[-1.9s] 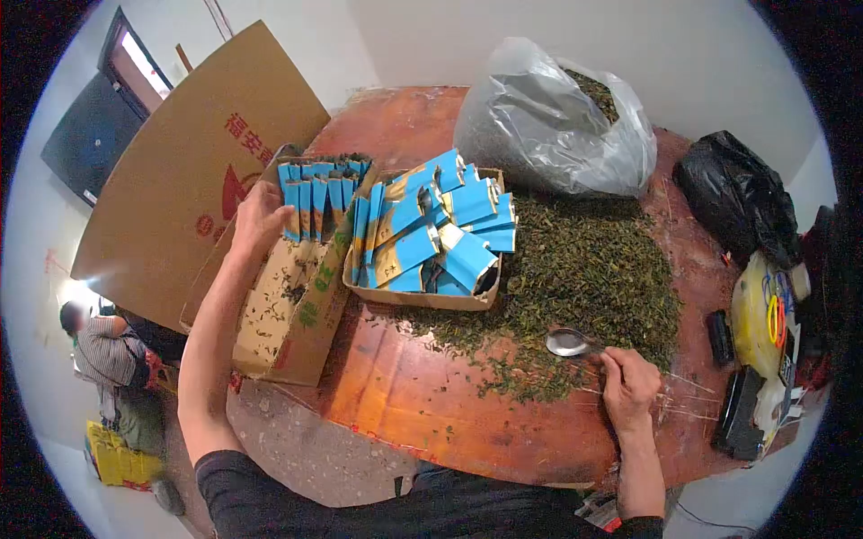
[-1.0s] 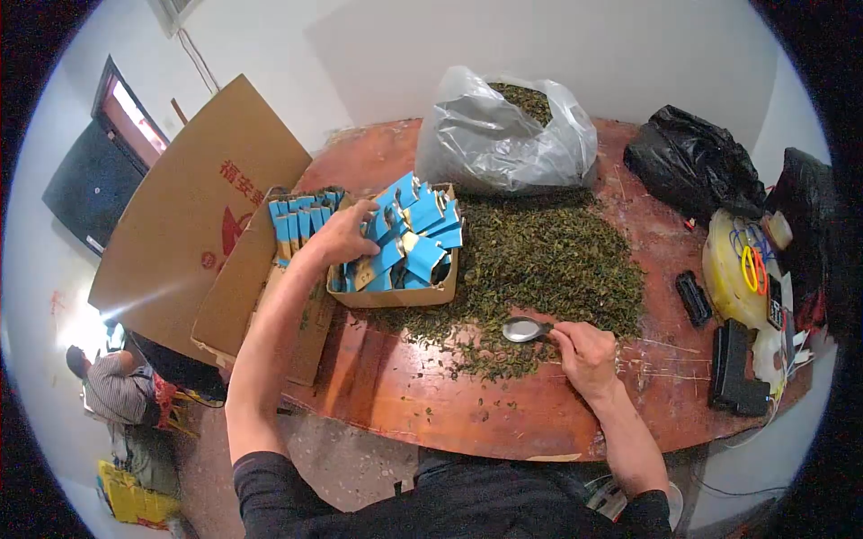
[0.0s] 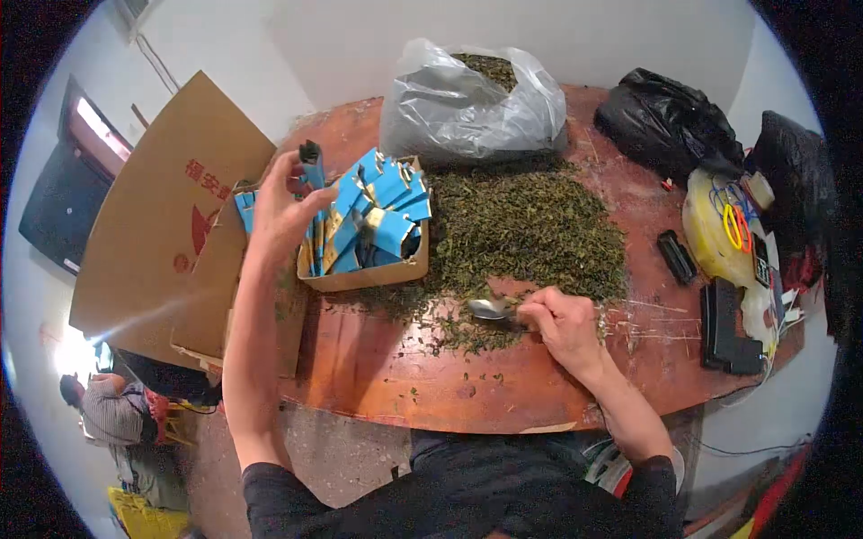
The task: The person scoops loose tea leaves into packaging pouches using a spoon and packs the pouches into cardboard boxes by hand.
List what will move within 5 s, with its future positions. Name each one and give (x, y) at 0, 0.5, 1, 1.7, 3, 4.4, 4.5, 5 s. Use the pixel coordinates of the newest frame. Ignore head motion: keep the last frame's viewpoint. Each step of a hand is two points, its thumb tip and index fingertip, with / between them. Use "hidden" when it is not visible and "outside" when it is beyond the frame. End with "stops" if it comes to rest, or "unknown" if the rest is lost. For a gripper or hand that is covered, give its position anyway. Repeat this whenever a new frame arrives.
metal spoon: (494, 310) (476, 296) (479, 274) (483, 271) (473, 265) (454, 258) (453, 257) (476, 252)
blue and gold tea pouch: (311, 172) (387, 279) (418, 290) (426, 300) (437, 287) stops
left hand: (331, 193)/(315, 160) (412, 311)/(390, 257) (436, 315)/(418, 271) (444, 319)/(424, 282) (449, 312)/(425, 274) stops
right hand: (525, 305)/(529, 307) (503, 285)/(505, 292) (492, 269)/(506, 270) (499, 267)/(507, 266) (498, 262)/(500, 259) (495, 289)/(483, 267) (495, 287)/(485, 265) (511, 273)/(517, 265)

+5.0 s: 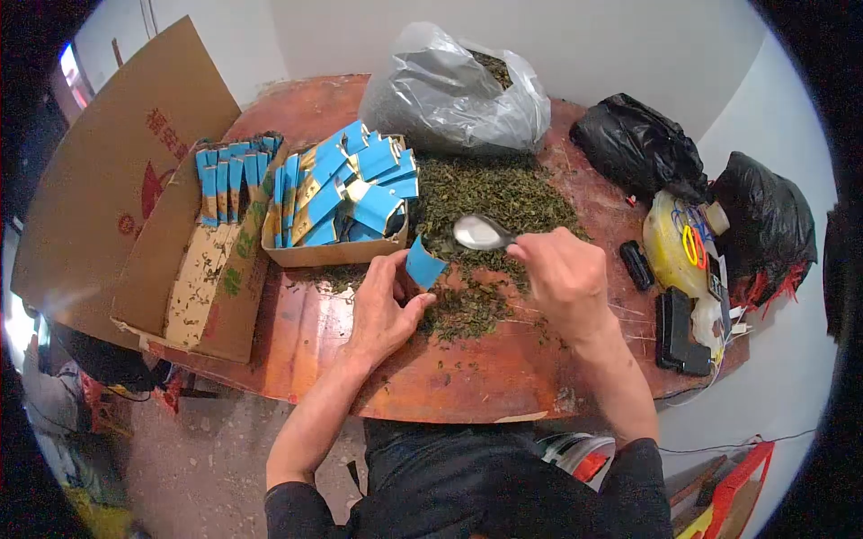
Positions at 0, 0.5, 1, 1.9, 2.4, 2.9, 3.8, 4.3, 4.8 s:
metal spoon: (483, 233) (494, 273) (475, 260) (490, 240) (477, 237) (466, 238) (460, 249) (452, 251) (441, 249)
right hand: (515, 258)/(524, 250) (508, 271)/(524, 276) (493, 253)/(502, 254) (528, 240)/(530, 236) (510, 245)/(517, 238) (494, 252)/(497, 236) (484, 265)/(487, 260) (473, 268)/(480, 269) (468, 275)/(472, 266)

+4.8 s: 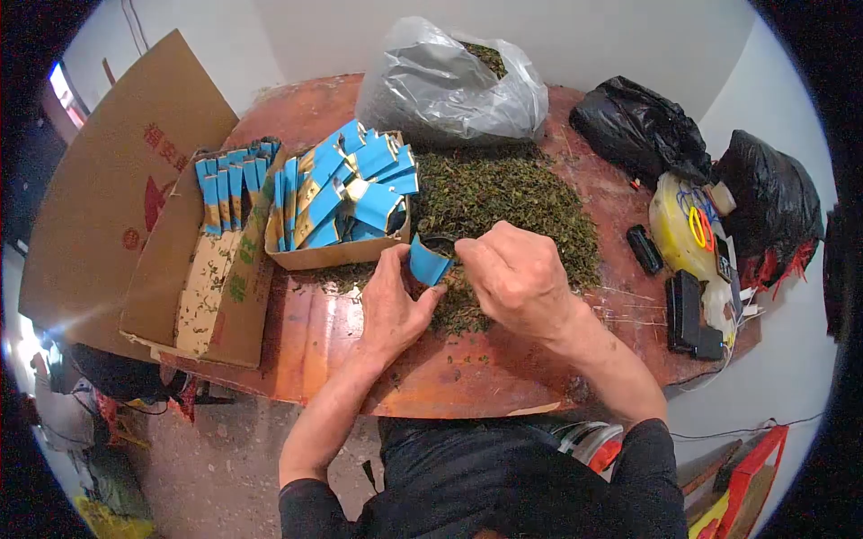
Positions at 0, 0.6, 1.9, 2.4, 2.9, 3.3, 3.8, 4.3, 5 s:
metal spoon: (441, 244) (445, 237) (501, 255) (501, 257) stops
blue and gold tea pouch: (426, 265) (424, 266) (381, 263) (169, 201) (180, 205) (192, 203) (197, 202) stops
left hand: (439, 287)/(407, 251) (439, 287)/(407, 251) (399, 295)/(360, 248) (197, 219)/(175, 201) (195, 217)/(176, 207) (205, 210)/(188, 198) (209, 211)/(190, 202) (203, 212)/(191, 201) (544, 446)/(624, 387)
right hand: (470, 268)/(474, 259) (484, 263)/(477, 238) (544, 252)/(542, 246) (539, 261)/(536, 256) stops

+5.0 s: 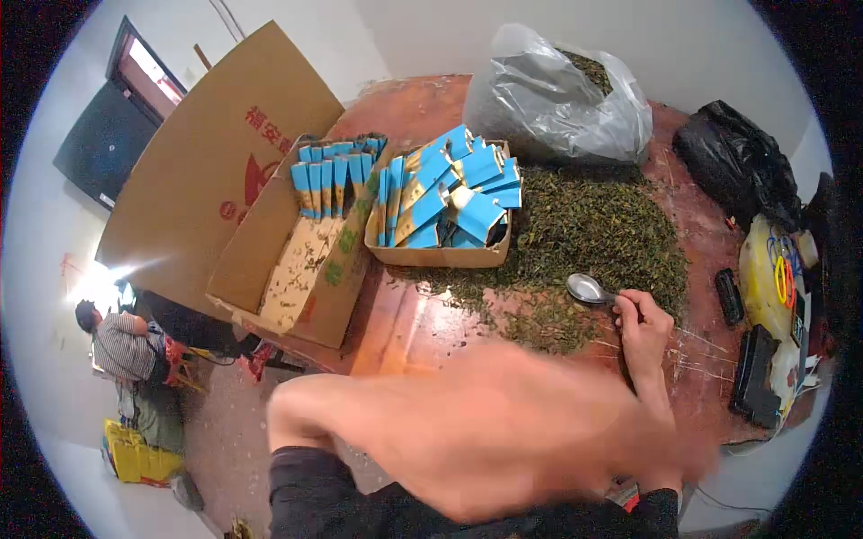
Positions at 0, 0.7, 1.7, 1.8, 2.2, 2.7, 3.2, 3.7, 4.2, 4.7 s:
metal spoon: (589, 290) (597, 292) (599, 295) (599, 296) (594, 295) (542, 319) (561, 274) (568, 269) (576, 271) (589, 270)
blue and gold tea pouch: (477, 214) (477, 214) (480, 204) (483, 197) (488, 210) (504, 283) (508, 289) (523, 286) (545, 274) (537, 275)
left hand: (574, 488)/(660, 453) (566, 328)/(615, 310) (459, 211)/(488, 182) (468, 213)/(491, 172) (500, 221)/(503, 162) (518, 306)/(511, 252) (521, 309)/(511, 263) (530, 306)/(525, 263) (548, 300)/(541, 254) (539, 300)/(533, 253)
right hand: (623, 298)/(621, 294) (624, 301)/(626, 298) (621, 303)/(623, 302) (620, 303)/(623, 302) (617, 303)/(618, 305) (570, 310)/(567, 318) (587, 266)/(583, 271) (586, 264)/(592, 267) (593, 268)/(599, 272) (618, 264)/(619, 263)

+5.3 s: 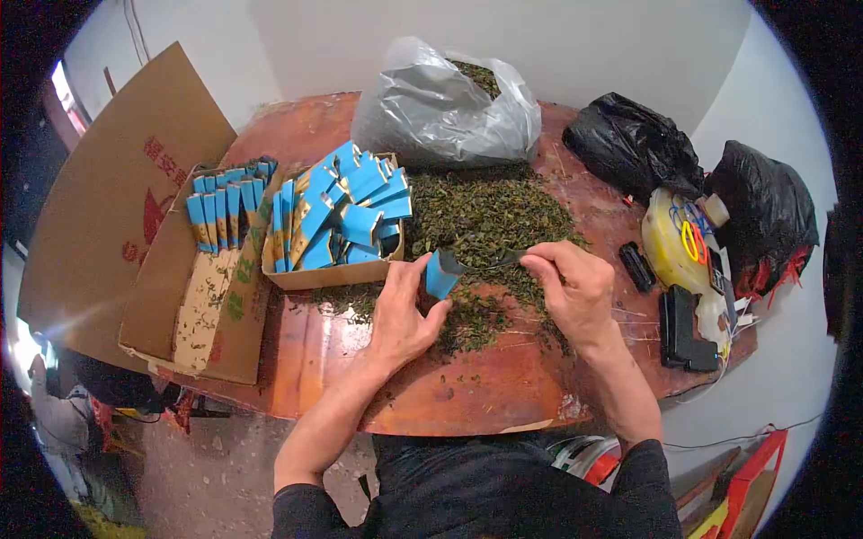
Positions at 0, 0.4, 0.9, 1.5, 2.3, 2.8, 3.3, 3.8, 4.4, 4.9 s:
metal spoon: (499, 259) (489, 259) (480, 255) (474, 255) (471, 251) (496, 249) (496, 280) (483, 269) (488, 268) (491, 267)
right hand: (529, 258)/(534, 255) (515, 261)/(523, 255) (504, 278)/(518, 264) (510, 278)/(506, 260) (505, 279)/(501, 257) (531, 260)/(537, 256) (515, 277)/(530, 282) (509, 264)/(513, 262) stops

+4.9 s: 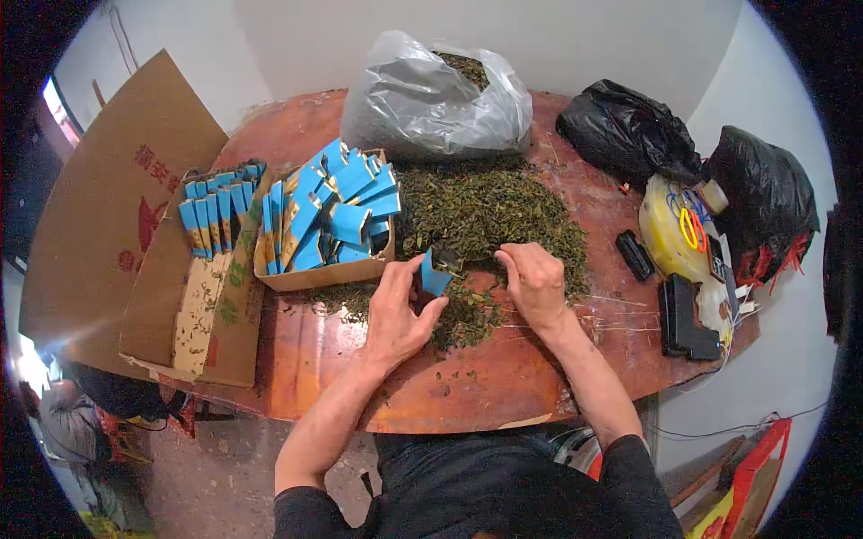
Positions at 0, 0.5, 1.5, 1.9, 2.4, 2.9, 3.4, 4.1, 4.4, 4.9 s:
metal spoon: (483, 261) (489, 249) (470, 249) (465, 250) (465, 247) (468, 242) (469, 241) (468, 243) stops
right hand: (501, 253)/(506, 249) (522, 242)/(525, 241) (505, 266)/(507, 253) (503, 265)/(504, 255) (501, 273)/(502, 247) (505, 274)/(504, 242) (512, 271)/(508, 244) (511, 272)/(505, 246) (500, 278)/(494, 255) (507, 271)/(501, 248)

